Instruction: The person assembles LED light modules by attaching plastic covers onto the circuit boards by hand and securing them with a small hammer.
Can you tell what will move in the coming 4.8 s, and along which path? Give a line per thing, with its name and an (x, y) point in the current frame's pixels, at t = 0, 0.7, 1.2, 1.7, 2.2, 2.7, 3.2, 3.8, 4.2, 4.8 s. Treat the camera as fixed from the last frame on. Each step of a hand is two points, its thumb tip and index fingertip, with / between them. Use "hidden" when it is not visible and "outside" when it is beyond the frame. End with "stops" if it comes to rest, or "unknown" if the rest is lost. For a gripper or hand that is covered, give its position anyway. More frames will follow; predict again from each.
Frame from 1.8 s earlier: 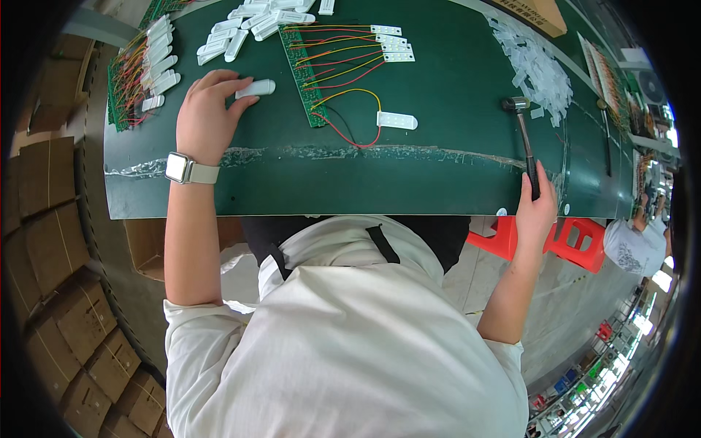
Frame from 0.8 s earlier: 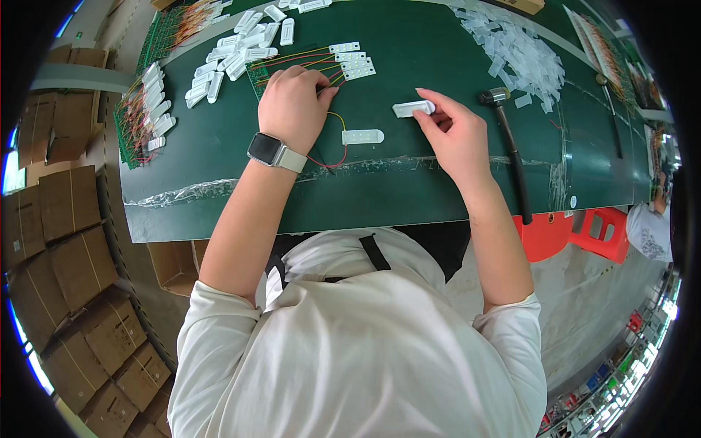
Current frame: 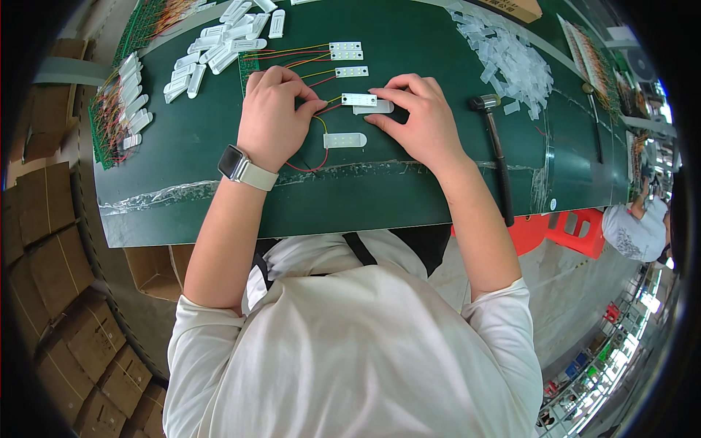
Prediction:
white plastic LED housing: (373, 107) (370, 106) (370, 107) (363, 102) (361, 99) (358, 100) (350, 98) (359, 97) (359, 97) (365, 100)
translucent plastic cover: (512, 107) (512, 107) (512, 107) (512, 107) (512, 107) (512, 107) (512, 107) (514, 104) (525, 117) (351, 100)
left hand: (315, 102)/(308, 98) (328, 107)/(318, 100) (327, 101)/(319, 93) (336, 113)/(337, 97) (341, 114)/(342, 86) (345, 117)/(341, 86) (332, 118)/(329, 86) (339, 116)/(338, 82) (340, 116)/(338, 81) (348, 120)/(346, 82)
right hand: (372, 118)/(374, 90) (368, 117)/(362, 105) (371, 116)/(365, 108) (366, 112)/(358, 104) (369, 111)/(359, 102) (365, 110)/(358, 99) (387, 99)/(388, 83) (501, 96)/(516, 113) (518, 109)/(528, 112) (372, 104)/(369, 92)

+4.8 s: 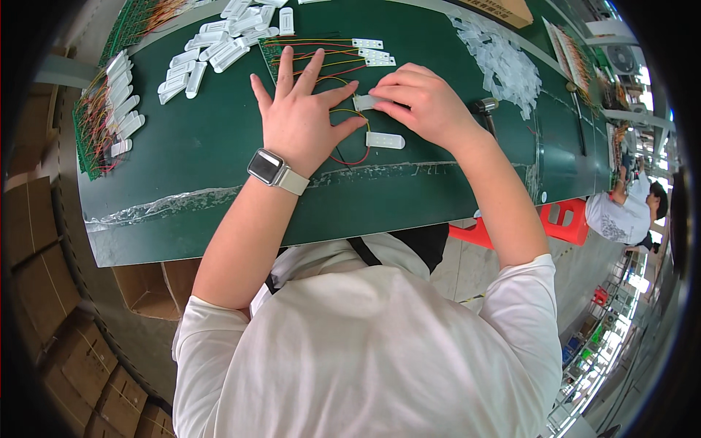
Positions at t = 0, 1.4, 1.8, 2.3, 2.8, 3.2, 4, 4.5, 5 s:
small hammer with black handle: (494, 134) (443, 137) (448, 131) (469, 118) (469, 118) (469, 118) (451, 126) (437, 132) (434, 122)
translucent plastic cover: (369, 102) (365, 97) (365, 97) (365, 97) (378, 87) (369, 101) stops
right hand: (380, 107)/(377, 94) (447, 172)/(447, 157) (449, 164)/(452, 144) (411, 113)/(418, 94) (386, 96)/(389, 83) (379, 107)/(374, 92) (416, 98)/(423, 76) (442, 142)/(440, 133) (432, 135)/(434, 123)

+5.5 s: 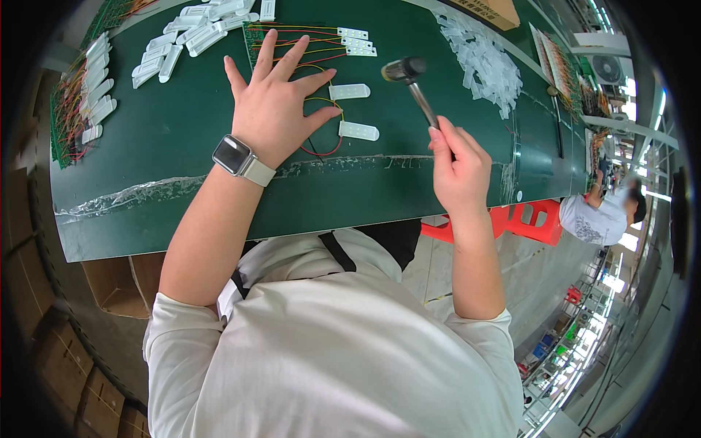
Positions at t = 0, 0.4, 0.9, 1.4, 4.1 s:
small hammer with black handle: (433, 120) (436, 126) (467, 148) (475, 149) (474, 160)
white plastic LED housing: (349, 91) (355, 89) (335, 120) stops
green circuit board strip with wired LED boards: (254, 48) (257, 68) (249, 91) stops
left hand: (328, 109)/(331, 72) (339, 126)/(350, 87) (213, 157)/(219, 30) unknown
right hand: (432, 131)/(433, 118) (433, 135)/(436, 125) (475, 150)/(483, 137) (469, 135)/(478, 119) unknown

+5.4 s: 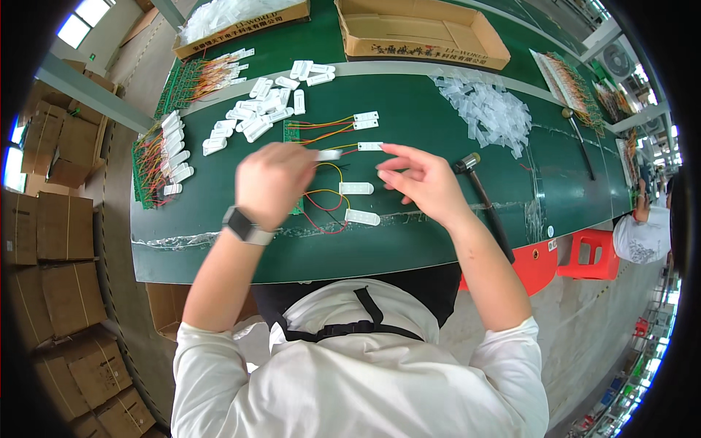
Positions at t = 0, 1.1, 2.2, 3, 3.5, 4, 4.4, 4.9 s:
white plastic LED housing: (325, 155) (398, 165) (370, 158) (366, 160) (365, 159) (359, 158) stops
green circuit board strip with wired LED boards: (292, 137) (292, 137) (292, 137) (292, 137) (292, 137) (292, 137) (277, 137) (284, 133)
left hand: (306, 162)/(310, 155) (337, 150)/(330, 147) (339, 159)/(331, 154) (334, 160)/(334, 159) (335, 165)/(333, 164) (335, 160)/(335, 154) (335, 165)/(338, 150) (339, 170)/(340, 147)
right hand: (384, 177)/(381, 150) (403, 171)/(397, 158) (375, 170)/(365, 161) (375, 167)/(365, 161) (381, 168)/(364, 160) (369, 165)/(360, 158) (371, 164)/(359, 161) (366, 164)/(351, 160)

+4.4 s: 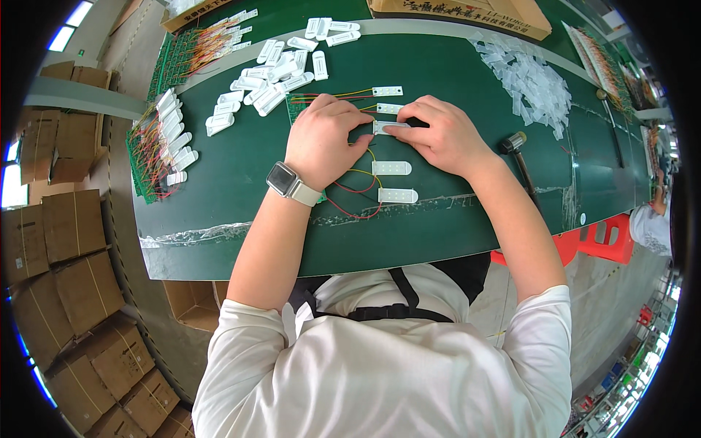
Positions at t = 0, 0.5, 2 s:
right hand: (405, 136)/(391, 132) (399, 135)/(382, 131) (414, 121)/(407, 108)

